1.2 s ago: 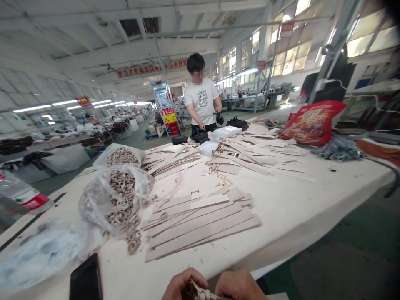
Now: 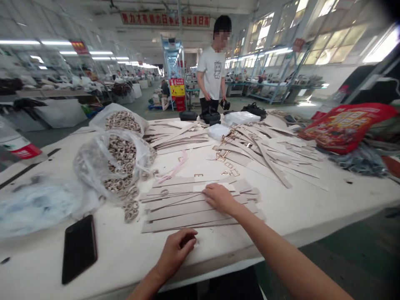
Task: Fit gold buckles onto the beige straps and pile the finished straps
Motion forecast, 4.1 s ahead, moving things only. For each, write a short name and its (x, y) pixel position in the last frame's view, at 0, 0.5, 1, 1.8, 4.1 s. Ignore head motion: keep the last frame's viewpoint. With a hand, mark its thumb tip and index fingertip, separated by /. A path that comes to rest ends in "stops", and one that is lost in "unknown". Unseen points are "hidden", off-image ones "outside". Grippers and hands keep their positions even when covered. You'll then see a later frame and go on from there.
beige strap: hidden hidden (198, 196) (198, 185) (198, 251)
beige strap: (191, 188) (191, 188) (195, 198) (206, 207) (206, 207)
left hand: (195, 240)/(197, 235) (192, 242)/(195, 236) (182, 213)/(186, 197) (173, 194)/(177, 192) (132, 191)/(132, 189)
right hand: (208, 199)/(205, 194) (202, 191)/(204, 194) (212, 203)/(217, 208) (226, 191)/(226, 193) (195, 253)/(195, 261)

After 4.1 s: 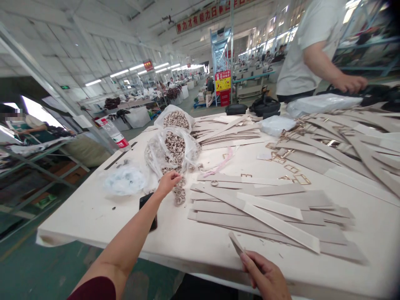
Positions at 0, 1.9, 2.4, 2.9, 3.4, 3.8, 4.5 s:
beige strap: (245, 257) (253, 262) (274, 253) (293, 247) (292, 247) (321, 289) (316, 296)
gold buckle: (246, 176) (246, 176) (246, 176) (248, 172) (247, 164) (239, 193) (247, 208)
small beige keeper loop: (180, 177) (247, 252) (272, 247) hidden hidden hidden hidden
left hand: (182, 178)/(181, 177) (242, 246)/(238, 231) (272, 254)/(268, 245) (245, 171)/(247, 171) (247, 165)/(244, 164) (250, 201)/(249, 199) (244, 205)/(244, 203)
right hand: (242, 257)/(239, 265) (251, 259)/(246, 236) (269, 247)/(262, 233) (285, 237)/(274, 230) (286, 237)/(276, 230) (301, 250)/(287, 244) (301, 257)/(290, 253)

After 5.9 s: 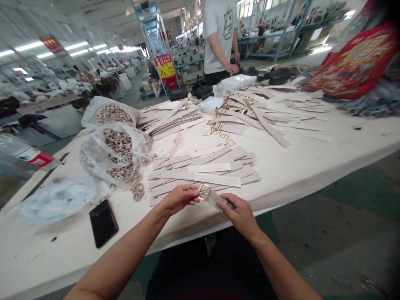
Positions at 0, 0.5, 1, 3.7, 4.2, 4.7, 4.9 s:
beige strap: (226, 208) (221, 208) (218, 211) hidden (192, 237) (193, 181) (193, 178)
gold buckle: (204, 193) (211, 202) (206, 212) hidden (172, 238) (164, 203) (163, 201)
left hand: (200, 194)/(201, 193) (207, 205)/(209, 201) (205, 206)/(204, 206) unknown
right hand: (220, 202)/(217, 199) (213, 201)/(210, 201) (211, 211)/(208, 208) unknown

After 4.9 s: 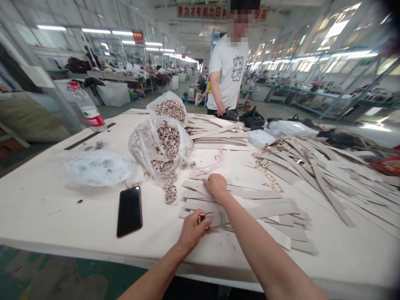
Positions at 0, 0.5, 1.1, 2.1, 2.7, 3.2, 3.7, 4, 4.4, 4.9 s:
beige strap: (249, 212) (257, 211) (261, 211) (262, 211) (272, 213) (283, 218) (287, 218) (281, 212) (283, 213) (290, 217)
gold buckle: (203, 218) (201, 216) (211, 220) (210, 222) (217, 224) (230, 234) (236, 227) (236, 227) (238, 236) (243, 240)
small beige keeper loop: (206, 181) (210, 182) (219, 220) (217, 219) (220, 218) (229, 221) (238, 217) (238, 215) (239, 224) (241, 229)
left hand: (210, 220)/(210, 218) (210, 217)/(207, 215) (214, 222)/(210, 215) (216, 225)/(213, 219) (225, 228)/(219, 222) (239, 228)/(229, 220) (245, 221)/(234, 214) (243, 219)/(232, 211) (245, 230)/(237, 225) (248, 235)/(245, 228)
right hand: (206, 179)/(210, 181) (214, 182)/(212, 182) (224, 219)/(221, 217) (224, 222)/(223, 222) (227, 223)/(225, 224) (240, 223)/(239, 225) (250, 230)/(247, 228) (249, 227)/(247, 227) (241, 233)/(246, 235) (246, 235)/(250, 242)

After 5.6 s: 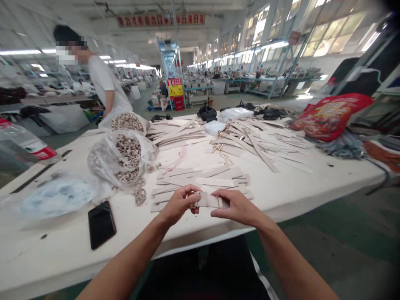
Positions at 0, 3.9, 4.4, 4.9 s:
beige strap: (224, 201) hidden hidden (211, 254)
gold buckle: (196, 199) hidden hidden (197, 253)

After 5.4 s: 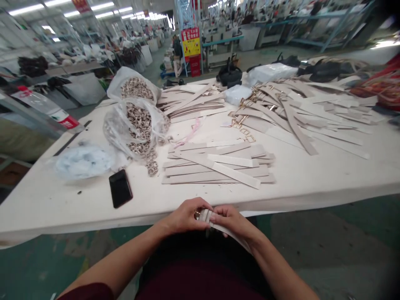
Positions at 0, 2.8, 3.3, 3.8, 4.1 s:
beige strap: (230, 232) (251, 124) stops
beige strap: (219, 158) (207, 158) (199, 178) (215, 225) (217, 221)
gold buckle: (198, 214) (229, 116) (229, 116) (229, 116) hidden
right hand: (211, 220)/(213, 227) (213, 162)/(212, 158) (226, 186)/(230, 188) (204, 204)/(204, 210) (209, 218)/(212, 220)

